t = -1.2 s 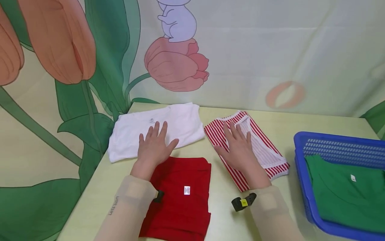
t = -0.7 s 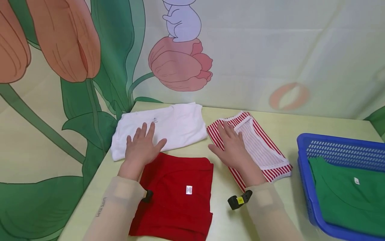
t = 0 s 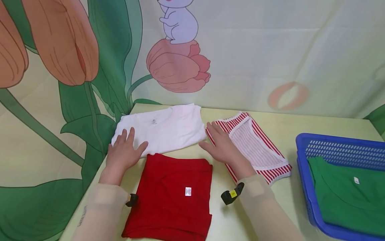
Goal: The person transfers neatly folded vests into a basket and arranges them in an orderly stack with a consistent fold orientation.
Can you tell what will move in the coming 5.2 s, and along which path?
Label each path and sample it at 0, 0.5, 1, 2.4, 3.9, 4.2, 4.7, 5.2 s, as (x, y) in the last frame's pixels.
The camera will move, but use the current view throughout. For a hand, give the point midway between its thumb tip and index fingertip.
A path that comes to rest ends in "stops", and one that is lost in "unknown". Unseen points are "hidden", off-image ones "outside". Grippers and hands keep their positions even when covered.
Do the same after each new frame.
left hand: (141, 135) (135, 141) (133, 145) (130, 154) (122, 146) (126, 146) (126, 144) (129, 141)

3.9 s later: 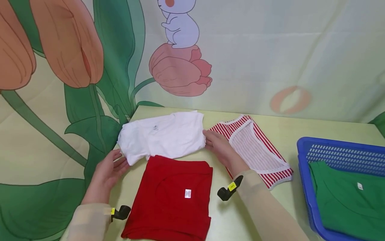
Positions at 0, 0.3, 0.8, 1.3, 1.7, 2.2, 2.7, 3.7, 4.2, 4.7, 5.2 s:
white folded vest: (162, 137) (162, 137) (161, 137) (161, 137) (161, 137) (161, 136) (160, 136) (162, 135) (169, 130) (179, 124) (200, 125)
left hand: (125, 148) (128, 148) (129, 145) (131, 142) (132, 141) (132, 141) (134, 141) (131, 136) (137, 125) (145, 117) (161, 110)
right hand: (198, 130) (199, 129) (196, 129) (194, 128) (193, 127) (190, 127) (188, 129) (191, 123) (200, 115) (211, 107) (233, 112)

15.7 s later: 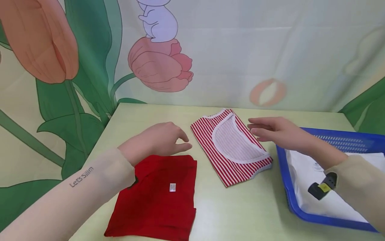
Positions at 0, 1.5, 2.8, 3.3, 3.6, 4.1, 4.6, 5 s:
red folded vest: (156, 195) (156, 195) (156, 195) (158, 196) (161, 196) (164, 196) stops
left hand: (185, 142) (168, 158) (173, 165) (170, 165) (167, 164) (159, 162) (157, 163) (164, 163)
right hand: (239, 126) (183, 174) (170, 210) (176, 207) (181, 202) (189, 189) (190, 184) (181, 197)

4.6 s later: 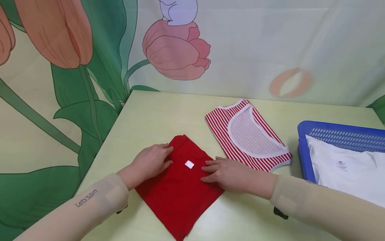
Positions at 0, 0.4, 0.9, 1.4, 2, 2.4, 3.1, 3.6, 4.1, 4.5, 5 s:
red folded vest: (180, 185) (179, 185) (180, 184) (180, 182) (181, 182) (178, 181) (177, 178) (176, 177) (175, 172) stops
left hand: (170, 153) (178, 153) (177, 156) (173, 155) (177, 152) (172, 155) (167, 155) (167, 155) (164, 156) (163, 154) (144, 150)
right hand: (203, 175) (195, 188) (199, 188) (202, 181) (194, 195) (196, 194) (197, 186) (191, 196) (195, 187) (194, 184) (203, 156)

